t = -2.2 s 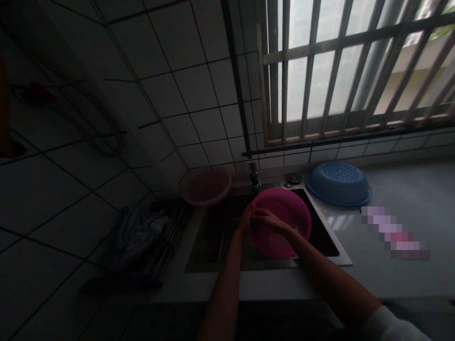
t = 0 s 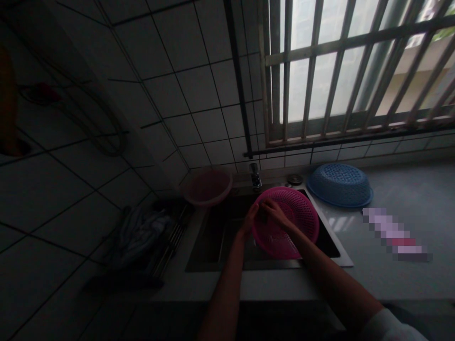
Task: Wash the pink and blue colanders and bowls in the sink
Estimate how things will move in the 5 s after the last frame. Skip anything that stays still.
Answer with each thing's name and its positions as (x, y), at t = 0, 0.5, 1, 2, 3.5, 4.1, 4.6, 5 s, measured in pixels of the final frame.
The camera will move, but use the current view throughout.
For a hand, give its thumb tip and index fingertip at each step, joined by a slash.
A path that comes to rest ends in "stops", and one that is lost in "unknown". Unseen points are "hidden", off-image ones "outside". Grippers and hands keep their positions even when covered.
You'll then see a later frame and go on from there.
bright pink colander: (285, 223) (282, 221) (278, 213) (282, 223) (282, 220) (283, 222) stops
dark scouring pad: (262, 214) (258, 223) (259, 226) (258, 220) (257, 221) (259, 217) (265, 212) (262, 216)
right hand: (258, 208)/(258, 209) (255, 214)/(253, 214) (254, 218)/(253, 218) (257, 212)/(255, 214) (256, 214)/(253, 213) (259, 208)/(259, 209) (262, 205)/(262, 207) (263, 204)/(264, 207)

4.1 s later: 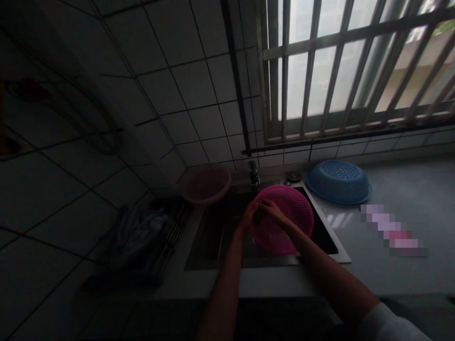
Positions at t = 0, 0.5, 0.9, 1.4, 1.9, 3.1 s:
dark scouring pad: (258, 215) (263, 210) (261, 214) (255, 226) (256, 219) (255, 221)
right hand: (258, 206)/(258, 207) (261, 203)/(261, 204) (262, 202)/(263, 205) (252, 217)/(251, 217) (255, 210)/(254, 211) (253, 211)/(251, 212)

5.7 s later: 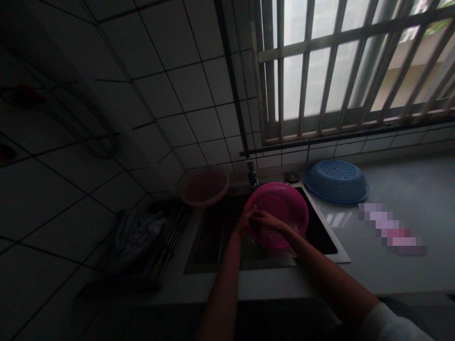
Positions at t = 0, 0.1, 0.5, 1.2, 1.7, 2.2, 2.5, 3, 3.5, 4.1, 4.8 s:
bright pink colander: hidden (275, 215) (278, 218) (283, 221) (283, 221) (282, 218) (280, 223) (282, 221) (282, 220) (277, 219) (282, 217)
dark scouring pad: (255, 225) (254, 226) (254, 226) (260, 213) (262, 210) (260, 216) (259, 217) (262, 211) (263, 211) (255, 225) (261, 212)
right hand: (252, 218)/(252, 218) (252, 218)/(251, 218) (252, 217)/(251, 218) (258, 206)/(259, 208) (261, 203)/(262, 205) (256, 210)/(256, 213) (259, 208)/(259, 210) (259, 204)/(260, 207) (261, 203)/(261, 205) (253, 216)/(252, 217) (259, 210)/(259, 210)

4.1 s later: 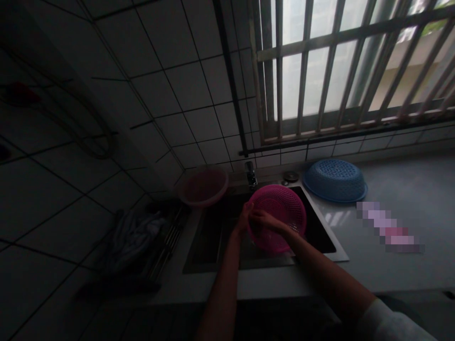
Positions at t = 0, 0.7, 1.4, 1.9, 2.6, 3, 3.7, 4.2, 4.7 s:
dark scouring pad: (255, 224) (260, 211) (256, 219) (258, 217) (256, 222) (255, 226) (261, 215) (255, 223) (254, 226)
left hand: (254, 205)/(256, 204) (265, 215)/(257, 201) (256, 206)/(257, 202) stops
right hand: (252, 216)/(251, 217) (258, 209)/(258, 210) (255, 210)/(255, 212) (256, 210)/(256, 211) (254, 213)/(253, 213) (252, 218)/(252, 218) (257, 207)/(256, 209) (252, 214)/(250, 214) (252, 217)/(250, 218)

